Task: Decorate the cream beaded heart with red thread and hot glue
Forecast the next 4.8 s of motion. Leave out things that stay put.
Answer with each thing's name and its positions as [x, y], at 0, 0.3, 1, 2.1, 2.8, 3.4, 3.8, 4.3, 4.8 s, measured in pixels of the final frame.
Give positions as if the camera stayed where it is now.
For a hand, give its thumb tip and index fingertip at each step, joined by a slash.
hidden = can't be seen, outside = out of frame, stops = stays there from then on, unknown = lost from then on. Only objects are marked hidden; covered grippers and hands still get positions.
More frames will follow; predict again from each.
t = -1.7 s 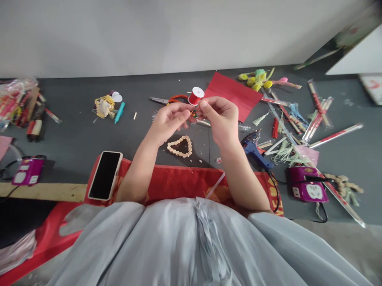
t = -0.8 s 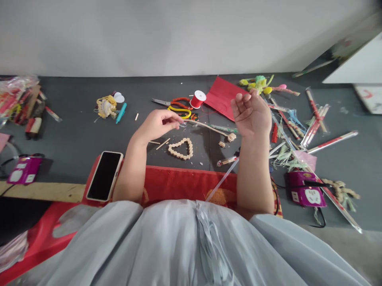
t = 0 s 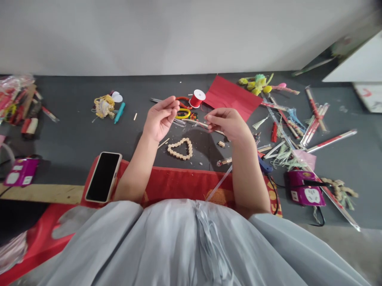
piece of red thread: [192, 111] [192, 116] [193, 119] [194, 122] [194, 118] [198, 113] [200, 110] [185, 117] [193, 115]
left hand: [173, 106]/[173, 100] [194, 117]/[191, 115] [201, 126]/[194, 127] [202, 124]/[189, 131] [200, 110]/[187, 126] [189, 124]/[190, 134] [184, 124]/[184, 132] [171, 116]/[169, 122] [175, 124]/[175, 128]
right hand: [203, 117]/[206, 119] [193, 117]/[190, 117] [191, 119]/[194, 123] [193, 127]/[195, 123] [193, 119]/[195, 119] [203, 104]/[205, 112] [215, 98]/[215, 106] [193, 115]/[197, 119] [195, 109]/[199, 115]

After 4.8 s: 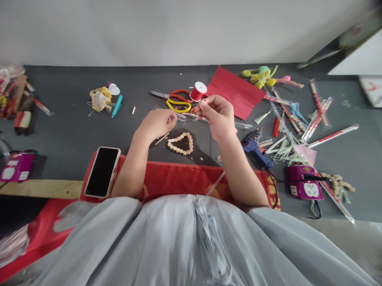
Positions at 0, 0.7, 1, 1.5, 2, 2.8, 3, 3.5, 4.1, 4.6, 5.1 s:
piece of red thread: [194, 108] [194, 107] [196, 111] [196, 109] [189, 114] [195, 107] [197, 105] [193, 110] [192, 111] [193, 109] [197, 104]
left hand: [175, 118]/[175, 122] [196, 106]/[192, 118] [201, 112]/[196, 119] [201, 109]/[193, 118] [184, 115]/[180, 119] [186, 108]/[183, 111] [187, 111]/[192, 111] [186, 114]/[189, 117] [185, 114]/[185, 114] [188, 114]/[186, 114] [191, 105]/[189, 105]
right hand: [196, 102]/[201, 108] [190, 108]/[192, 107] [195, 112]/[196, 111] [204, 103]/[199, 107] [185, 120]/[193, 117] [191, 112]/[193, 113] [190, 111]/[195, 113] [186, 114]/[191, 116] [188, 112]/[190, 115] [186, 109]/[191, 114] [197, 104]/[197, 110]

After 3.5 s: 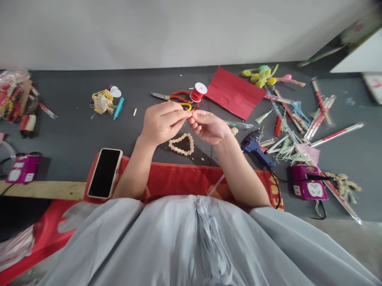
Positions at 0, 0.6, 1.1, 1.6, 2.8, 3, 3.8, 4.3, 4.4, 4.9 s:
piece of red thread: [193, 110] [192, 112] [193, 110] [197, 105] [194, 113] [196, 114] [200, 125] [202, 134] [201, 134] [206, 125]
left hand: [186, 115]/[190, 117] [185, 115]/[186, 114] [188, 115]/[187, 115] [191, 106]/[189, 106] [193, 108]/[188, 117] [196, 114]/[190, 118] [195, 121]/[199, 127] [199, 126]/[205, 126] [199, 125]/[204, 127] [189, 117]/[191, 122]
right hand: [186, 115]/[191, 117] [188, 113]/[190, 116] [186, 110]/[192, 115] [196, 105]/[197, 111] [195, 111]/[195, 113] [194, 112]/[194, 114] [202, 122]/[199, 123] [203, 129]/[200, 130] [203, 129]/[198, 130] [205, 120]/[200, 120]

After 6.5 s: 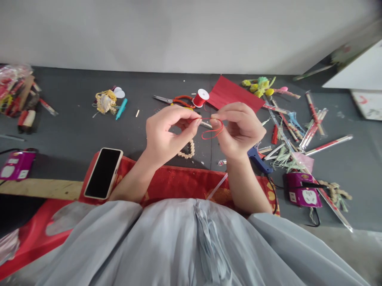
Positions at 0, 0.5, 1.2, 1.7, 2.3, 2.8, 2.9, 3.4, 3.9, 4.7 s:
piece of red thread: [213, 128] [215, 123] [212, 113] [209, 112] [209, 112] [208, 113] [208, 113] [215, 110] [220, 108] [221, 111]
left hand: [201, 118]/[200, 121] [203, 121]/[201, 116] [195, 119]/[200, 106] [192, 116]/[195, 119] [192, 119]/[192, 119] [191, 121]/[187, 130] [191, 121]/[187, 129] [192, 125]/[189, 132] [189, 122]/[186, 129] [183, 130]/[184, 129]
right hand: [212, 120]/[209, 121] [215, 116]/[212, 120] [213, 113]/[211, 115] [208, 113]/[206, 118] [206, 109]/[209, 120] [206, 111]/[209, 120] [206, 111]/[209, 119] [224, 98]/[222, 106] [226, 100]/[225, 110] [222, 109]/[228, 114]

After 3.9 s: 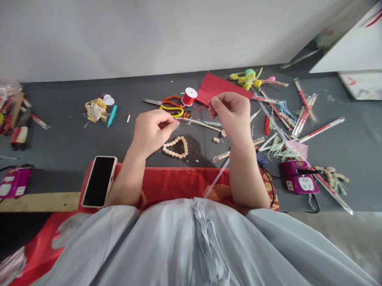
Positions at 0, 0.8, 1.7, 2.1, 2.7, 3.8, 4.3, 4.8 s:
cream beaded heart: [177, 147] [177, 147] [176, 150] [179, 145] [177, 151] [164, 145] [163, 136] [162, 135]
piece of red thread: [204, 106] [205, 108] [222, 107] [230, 106] [186, 125] [199, 129] [175, 147] [177, 141]
left hand: [176, 122]/[173, 130] [173, 131]/[174, 130] [186, 145]/[184, 145] [180, 145]/[179, 153] [176, 150]/[167, 152] [164, 146]/[156, 148] [164, 136]/[159, 138] [164, 134]/[158, 139]
right hand: [209, 97]/[210, 107] [206, 107]/[212, 110] unknown

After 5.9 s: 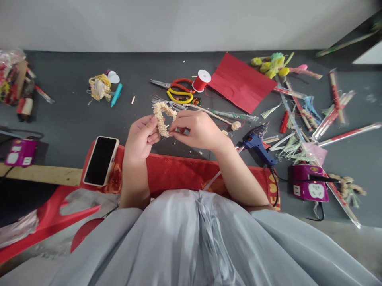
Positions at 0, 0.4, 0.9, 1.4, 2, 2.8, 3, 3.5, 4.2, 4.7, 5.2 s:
cream beaded heart: [165, 119] [166, 121] [165, 123] [170, 126] [175, 126] [174, 143] [175, 143] [175, 143] [175, 143] [175, 143] [178, 141]
piece of red thread: [170, 131] [192, 109] [223, 106] [193, 104] [190, 116] [183, 130] [184, 129] hidden hidden hidden [190, 138]
left hand: [164, 118]/[160, 126] [162, 116]/[160, 125] [150, 122]/[148, 132] [157, 119]/[152, 134] [164, 124]/[167, 131] [165, 144]/[162, 155] [164, 145]/[161, 155] [169, 157]/[163, 133] [169, 157]/[167, 131] [171, 157]/[167, 132] [179, 133]/[183, 128]
right hand: [174, 132]/[172, 137] [197, 111]/[191, 114] [227, 104]/[223, 109] [187, 103]/[189, 120] [184, 119]/[185, 120] [185, 133]/[183, 137] [188, 132]/[184, 135] [191, 145]/[189, 135] [181, 157]/[185, 132] [181, 151]/[186, 133] [192, 139]/[188, 138]

